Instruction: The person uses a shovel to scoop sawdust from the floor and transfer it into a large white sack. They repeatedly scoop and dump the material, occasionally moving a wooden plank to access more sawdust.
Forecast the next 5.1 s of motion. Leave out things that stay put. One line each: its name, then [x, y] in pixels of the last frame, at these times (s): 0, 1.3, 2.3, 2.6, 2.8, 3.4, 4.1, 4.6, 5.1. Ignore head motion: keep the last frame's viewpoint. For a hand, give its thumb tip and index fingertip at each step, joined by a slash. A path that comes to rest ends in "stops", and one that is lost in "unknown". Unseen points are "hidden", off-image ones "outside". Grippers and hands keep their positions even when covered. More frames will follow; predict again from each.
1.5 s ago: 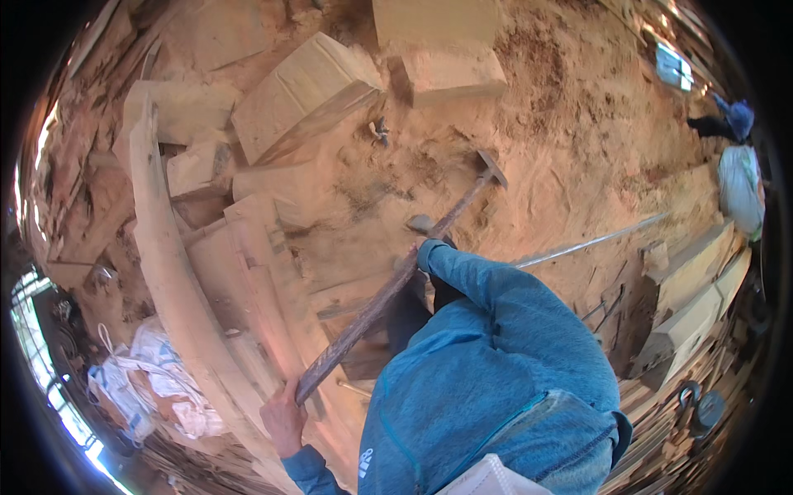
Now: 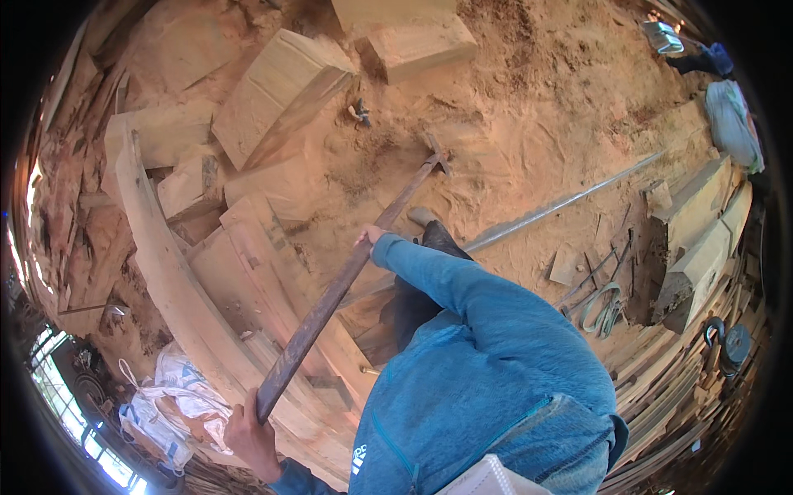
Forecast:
long-handled shovel: [354, 266] [356, 293] [504, 254] [539, 243] [558, 231] [565, 226] [548, 202] [532, 199] [517, 179]
left hand: [258, 414]/[253, 393] [248, 432]/[250, 427] [578, 416]/[561, 416] [640, 353]/[618, 358] [658, 316]/[641, 322] [658, 304]/[644, 304] [638, 256]/[626, 261] [621, 252]/[613, 254] [627, 230]/[622, 235]
right hand: [365, 230]/[366, 233] [379, 234]/[387, 239] [473, 234]/[475, 234] [511, 230]/[515, 230] [526, 215]/[532, 222] [539, 215]/[548, 221] [515, 189]/[526, 193] [500, 188]/[509, 190] [497, 179]/[504, 177]

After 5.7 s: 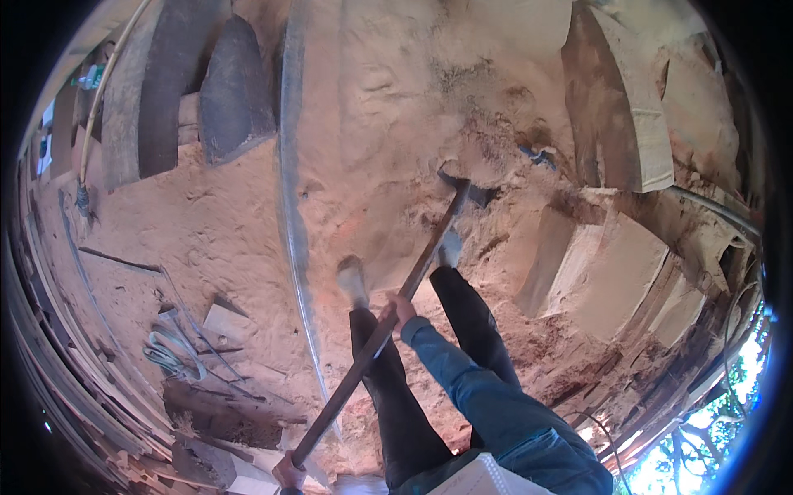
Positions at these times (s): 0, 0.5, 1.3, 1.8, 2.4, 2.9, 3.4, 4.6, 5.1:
long-handled shovel: [389, 321] [396, 324] [415, 392] [400, 461] hidden hidden hidden hidden [585, 406]
left hand: [302, 464]/[298, 458] [299, 468]/[293, 460] [247, 471]/[240, 466] [114, 462]/[111, 464] unknown
right hand: [391, 288]/[395, 298] [403, 283]/[408, 292] [473, 312]/[478, 324] [571, 252]/[575, 275] unknown

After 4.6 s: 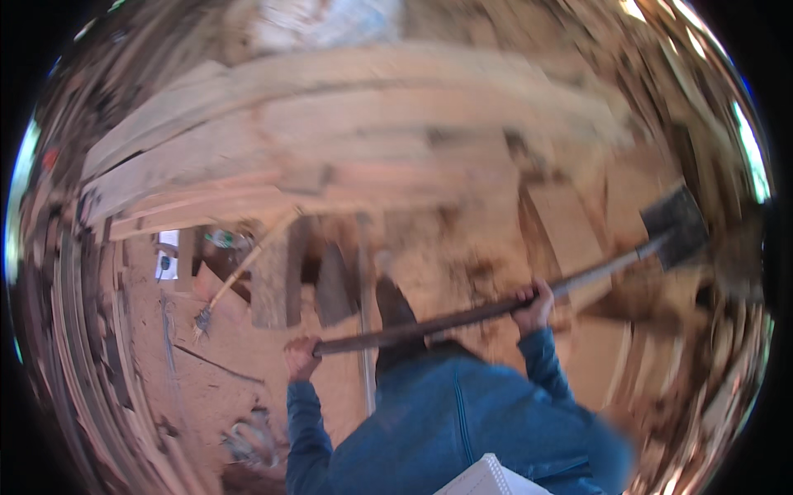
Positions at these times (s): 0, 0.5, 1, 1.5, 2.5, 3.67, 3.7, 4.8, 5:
long-handled shovel: [496, 308] [488, 407] [414, 442] [400, 437] [427, 470] [430, 464] [431, 462] [441, 403] [445, 417]
left hand: [317, 349]/[319, 342] [312, 392]/[317, 391] outside/[272, 492] outside outside outside outside outside/[403, 488] outside
right hand: [536, 278]/[537, 291] [517, 388]/[515, 394] [429, 412]/[425, 421] [400, 418]/[396, 425] [423, 451]/[424, 458] [424, 448]/[429, 453] [425, 451]/[430, 455] [441, 381]/[445, 387] [448, 398]/[451, 405]

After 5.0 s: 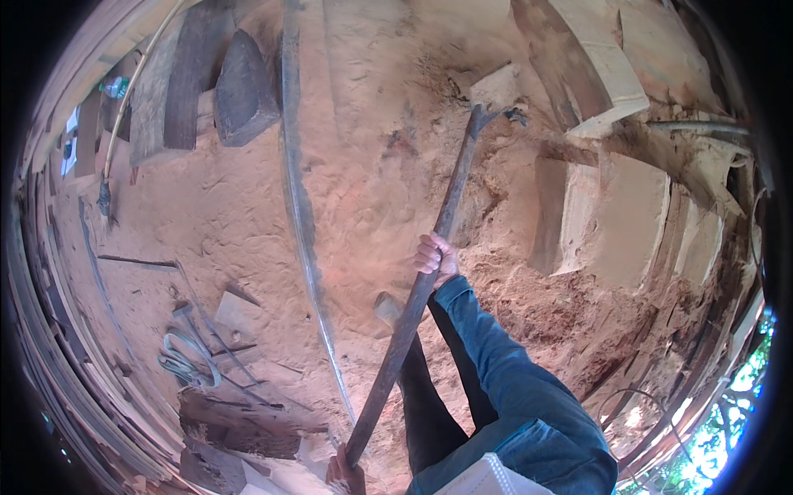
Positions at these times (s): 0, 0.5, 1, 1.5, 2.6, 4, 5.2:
long-handled shovel: [429, 272] [417, 354] [413, 364] [425, 342] [416, 369] [458, 296] [452, 253]
left hand: [353, 457]/[343, 445] outside outside outside/[320, 480] outside/[305, 494] [396, 454]/[387, 433] [373, 402]/[371, 385]
right hand: [432, 234]/[438, 248] [398, 358]/[404, 366] [409, 340]/[416, 347] [424, 314]/[425, 325] [415, 339]/[418, 344] [450, 261]/[450, 274] [456, 214]/[458, 225]

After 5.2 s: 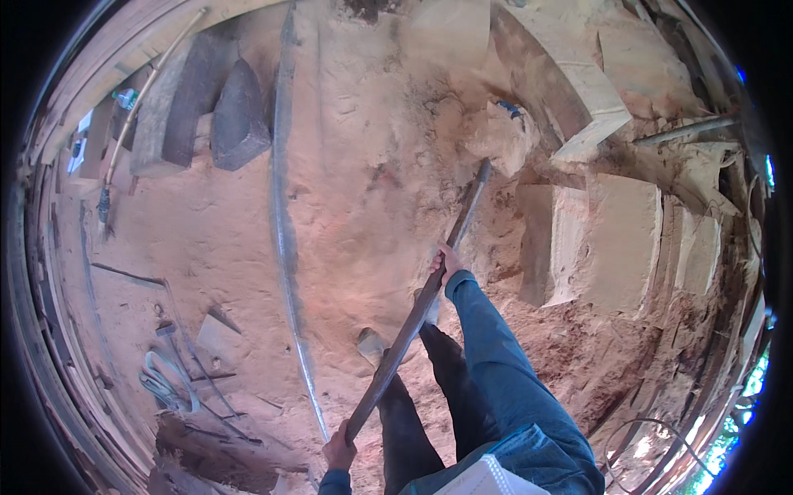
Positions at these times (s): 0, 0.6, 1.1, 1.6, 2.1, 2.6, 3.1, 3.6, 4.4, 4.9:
long-handled shovel: [434, 282] [446, 362] [472, 369] [581, 172] hidden hidden hidden hidden outside [371, 18]
left hand: [349, 439]/[347, 420] outside/[291, 488] [242, 479]/[242, 468] [175, 427]/[170, 396] unknown
right hand: [438, 243]/[441, 254] [458, 308]/[462, 321] [530, 270]/[531, 286] [596, 111]/[604, 126] outside unknown

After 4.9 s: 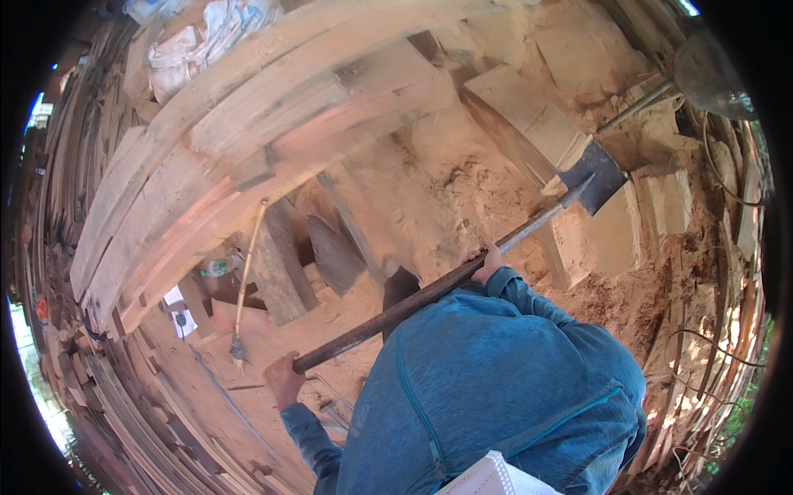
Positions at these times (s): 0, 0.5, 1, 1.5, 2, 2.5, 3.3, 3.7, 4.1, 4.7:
long-handled shovel: [458, 275] [513, 310] [441, 336] [425, 305] [451, 313] [448, 313] [454, 271] [456, 269] [455, 269] [459, 290]
left hand: [298, 364]/[298, 356] [379, 421]/[378, 411] [387, 471]/[378, 461] [380, 448]/[367, 433] [426, 450]/[413, 439] [413, 452]/[404, 441] [421, 389]/[415, 377] [421, 387]/[415, 376] [417, 385]/[411, 376] [419, 421]/[410, 412]
right hand: [484, 240]/[482, 248] [520, 278]/[520, 286] [440, 310]/[439, 317] [418, 298]/[421, 305] [443, 290]/[448, 294] [439, 292]/[444, 296] [452, 246]/[458, 248] [454, 246]/[460, 250] [454, 246]/[459, 249] [455, 265]/[461, 268]

